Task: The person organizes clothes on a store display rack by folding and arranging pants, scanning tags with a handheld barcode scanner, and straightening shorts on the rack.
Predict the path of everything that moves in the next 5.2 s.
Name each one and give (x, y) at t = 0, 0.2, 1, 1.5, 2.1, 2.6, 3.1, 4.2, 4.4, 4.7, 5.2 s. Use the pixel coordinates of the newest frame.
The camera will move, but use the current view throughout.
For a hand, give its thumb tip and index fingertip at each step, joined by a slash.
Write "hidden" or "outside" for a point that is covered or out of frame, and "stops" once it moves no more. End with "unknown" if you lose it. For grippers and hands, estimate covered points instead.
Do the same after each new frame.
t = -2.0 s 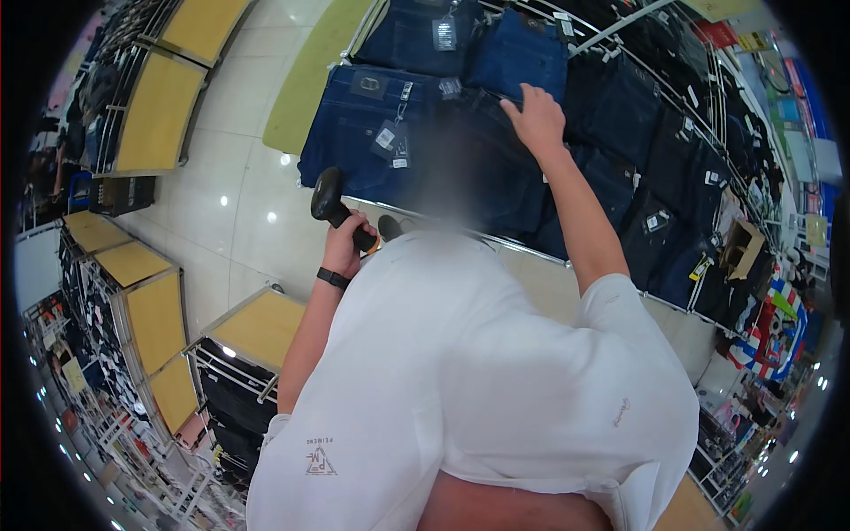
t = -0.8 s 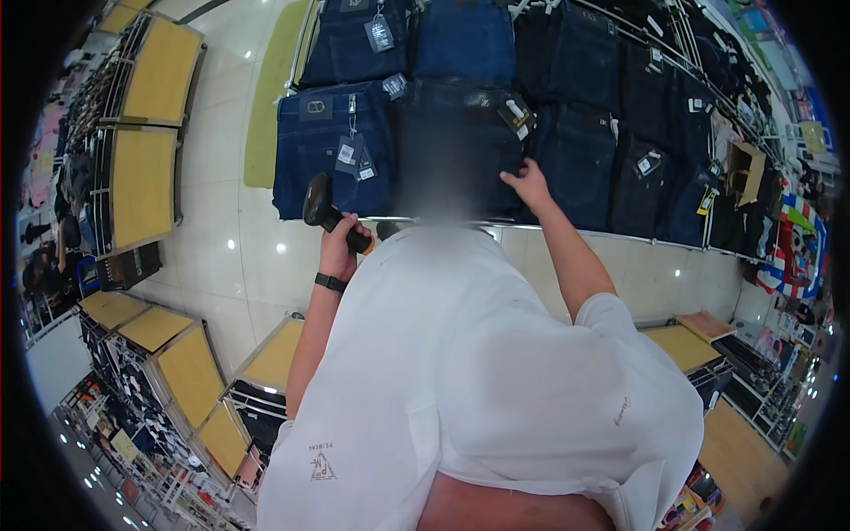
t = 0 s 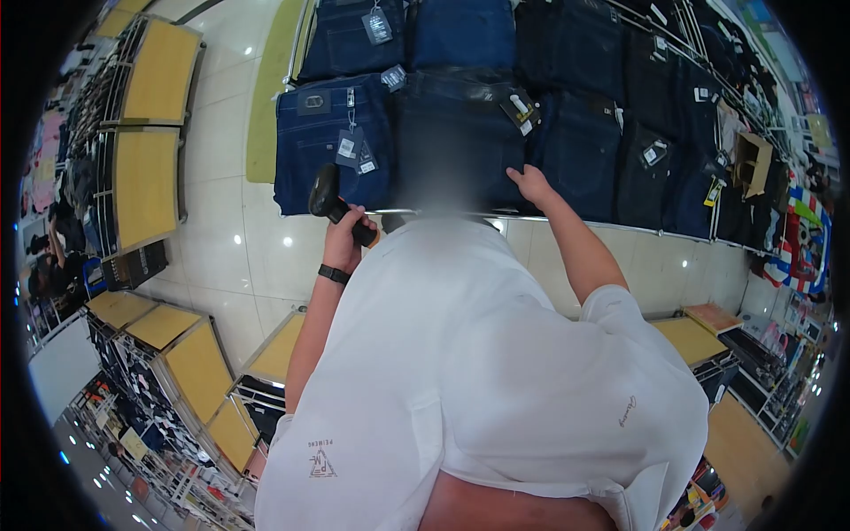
black handheld barcode scanner: (331, 203) (327, 205) (316, 217) (319, 211) (341, 190) (365, 183) (432, 185) (495, 285) (528, 290) (606, 316) (647, 335)
left hand: (362, 211)/(354, 207) (357, 212)/(351, 210) (345, 222)/(342, 225) (349, 216)/(344, 219) (369, 203)/(362, 200) (394, 201)/(389, 196) (453, 212)/(452, 187) (482, 308)/(488, 289) (515, 309)/(519, 293) (592, 331)/(593, 318) (634, 347)/(632, 339)
right hand: (507, 169)/(517, 173) (512, 184)/(525, 170) (422, 112)/(419, 78) (423, 116)/(417, 80) (470, 164)/(461, 128) (421, 214)/(418, 187) (446, 237)/(444, 198) (485, 311)/(497, 288) (518, 317)/(529, 293) (591, 338)/(598, 317) (633, 351)/(637, 336)

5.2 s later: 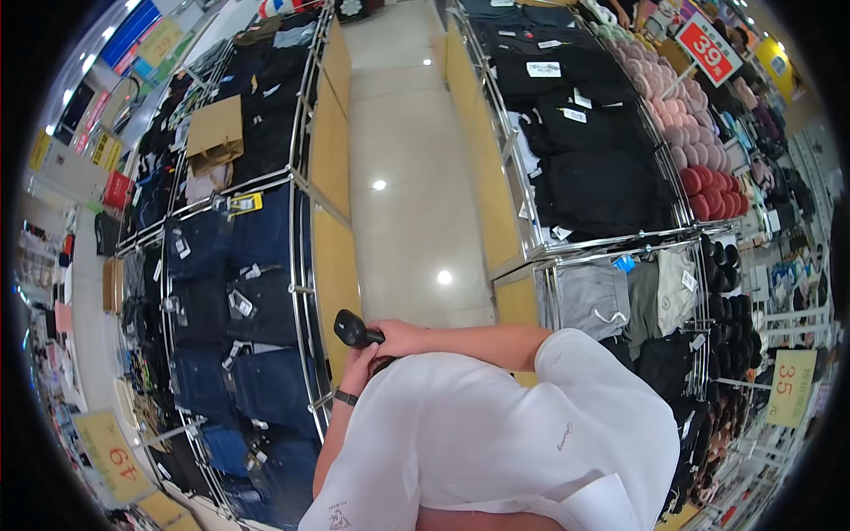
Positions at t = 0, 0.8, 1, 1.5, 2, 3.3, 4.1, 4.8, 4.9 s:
black handheld barcode scanner: (356, 331) (276, 192) (275, 171) (307, 85) (339, 34) (295, 5) (289, 17) (286, 2) (286, 2)
black pants with yellow tag: (272, 126) (272, 126) (272, 126) (272, 126) (272, 126) (283, 83) (266, 86) (264, 68) (267, 64)
left hand: (374, 344)/(376, 333) (302, 235)/(309, 235) (294, 225)/(300, 225) (305, 152)/(309, 155) (307, 91)/(309, 94) (263, 62)/(261, 66) (239, 20)/(230, 29) (241, 24)/(240, 30) (245, 21)/(248, 28)
right hand: (373, 354)/(366, 336) (316, 231)/(322, 218) (313, 214)/(320, 203) (330, 129)/(332, 124) (357, 72)/(361, 74) (305, 16)/(307, 15) (298, 28)/(297, 23) (282, 36)/(282, 42) (272, 32)/(272, 43)

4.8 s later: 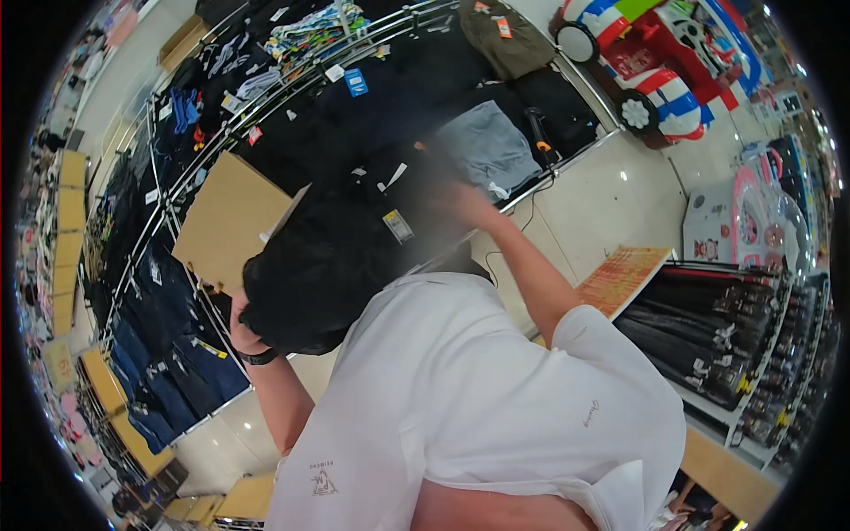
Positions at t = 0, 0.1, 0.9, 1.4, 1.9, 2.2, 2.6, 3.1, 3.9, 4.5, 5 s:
black pants with yellow tag: (319, 272) (327, 274) (333, 205) (301, 208) (324, 171) (333, 146) (339, 190) (343, 209) (246, 127) (314, 123) (294, 146)
left hand: (244, 328)/(260, 285) (260, 324)/(279, 300) (240, 291)/(218, 280) (182, 319)/(161, 294) (279, 298)/(255, 261) (336, 243)/(320, 216) (289, 188)/(274, 207) (292, 187)/(302, 175) (59, 194)/(64, 176) (288, 150)/(280, 112) (136, 172)/(148, 146)
right hand: (433, 201)/(435, 190) (395, 227)/(391, 214) (413, 128)/(397, 108) (417, 100)/(387, 71) (340, 54)/(308, 52) (310, 69)/(273, 70) (369, 92)/(358, 46) (316, 170)/(307, 157) outside (187, 15)/(185, 27) (389, 19)/(367, 10)

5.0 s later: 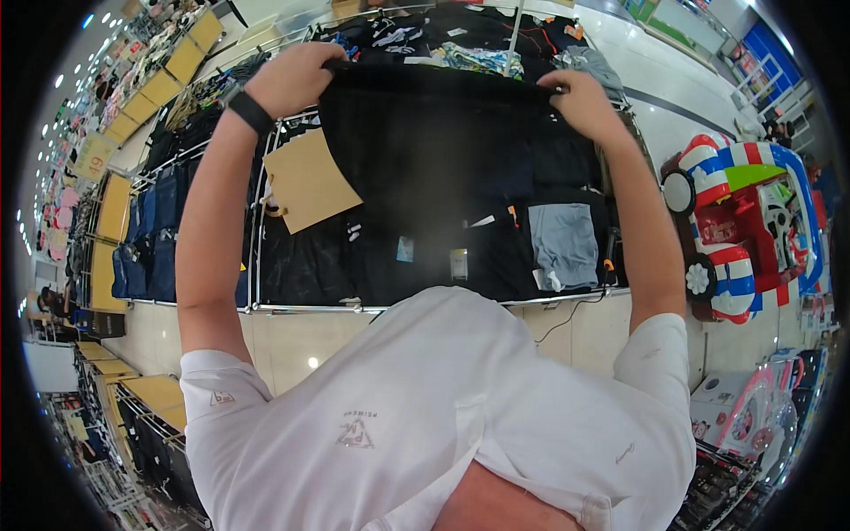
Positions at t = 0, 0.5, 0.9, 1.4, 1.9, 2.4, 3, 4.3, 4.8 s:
black pants with yellow tag: (432, 146) (452, 95) (485, 92) (517, 90) (578, 109) (462, 203) (467, 199) (444, 229) (432, 242)
left hand: (320, 70)/(339, 60) (300, 0)/outside outside outside outside (360, 214)/(378, 214) (414, 244)/(427, 248) (361, 262)/(366, 255) (360, 265)/(360, 254)
right hand: (556, 98)/(544, 81) (616, 66)/(596, 53) (643, 28)/(630, 16) (678, 50)/(658, 33) (751, 85)/(739, 54) (465, 263)/(457, 258) (432, 268)/(426, 261) (520, 151)/(517, 156) (510, 202)/(509, 208)

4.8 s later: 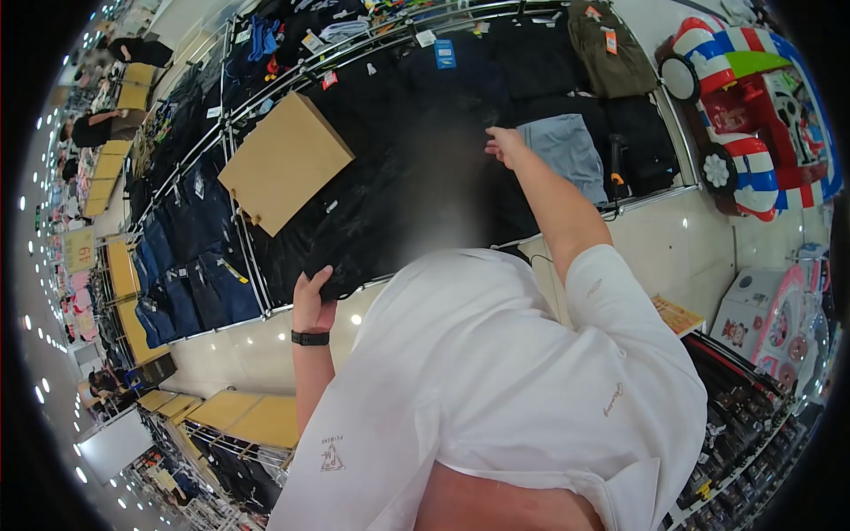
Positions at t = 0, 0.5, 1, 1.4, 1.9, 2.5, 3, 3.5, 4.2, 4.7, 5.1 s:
black pants with yellow tag: (405, 206) (392, 196) (394, 204) (412, 200) (382, 167) (433, 209) (419, 206) (400, 151) (443, 194) stops
left hand: (329, 267)/(327, 252) (329, 285)/(326, 268) (324, 287)/(322, 269) (322, 288)/(313, 275) (246, 254)/(246, 247) (336, 281)/(334, 276) (311, 254)/(309, 250) (253, 237)/(257, 235) (352, 269)/(351, 272) (333, 248)/(331, 251) (273, 219)/(272, 222)
right hand: (487, 130)/(489, 136) (481, 122)/(485, 124) (500, 141)/(502, 145) (499, 126)/(502, 126) (531, 53)/(537, 60) (563, 210)/(563, 212) (562, 149)/(563, 152) (607, 104)/(609, 101) (576, 193)/(576, 195) (571, 200)/(580, 192) (570, 199)/(578, 193)

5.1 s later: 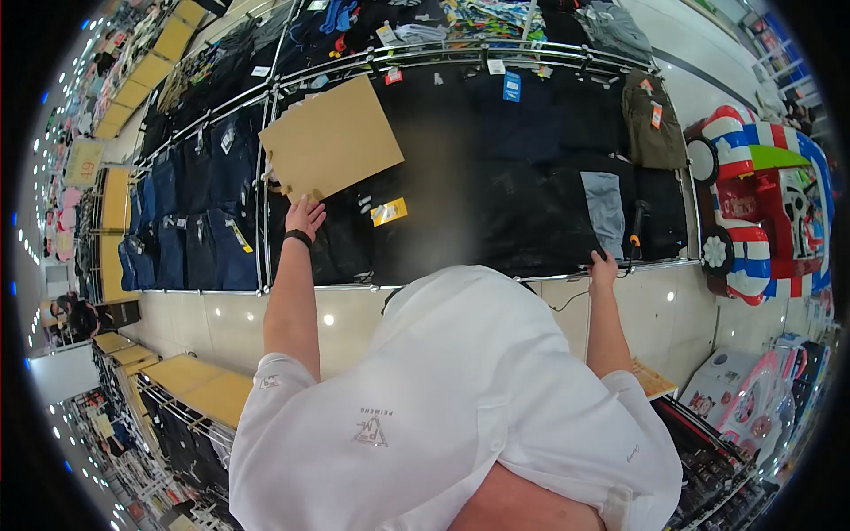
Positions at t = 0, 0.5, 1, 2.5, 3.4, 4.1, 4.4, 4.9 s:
black pants with yellow tag: (478, 219) (483, 218) (483, 218) (472, 221) (479, 220) (465, 174) (462, 171) (463, 224)
brown paper bag: (331, 139) (335, 137) (354, 86) (388, 73) stops
left hand: (304, 195)/(299, 198) (307, 196)/(307, 199) (308, 107)/(313, 102) (393, 262)/(374, 260) (384, 256)/(376, 262) (301, 151)/(312, 154) (285, 171)/(299, 172) (353, 249)/(350, 252)
right hand: (593, 251)/(599, 247) (591, 251)/(595, 247) (590, 246)/(593, 242) (594, 241)/(597, 237) (595, 246)/(594, 249) (620, 168)/(623, 172) (626, 177)/(626, 182) (584, 249)/(585, 255)

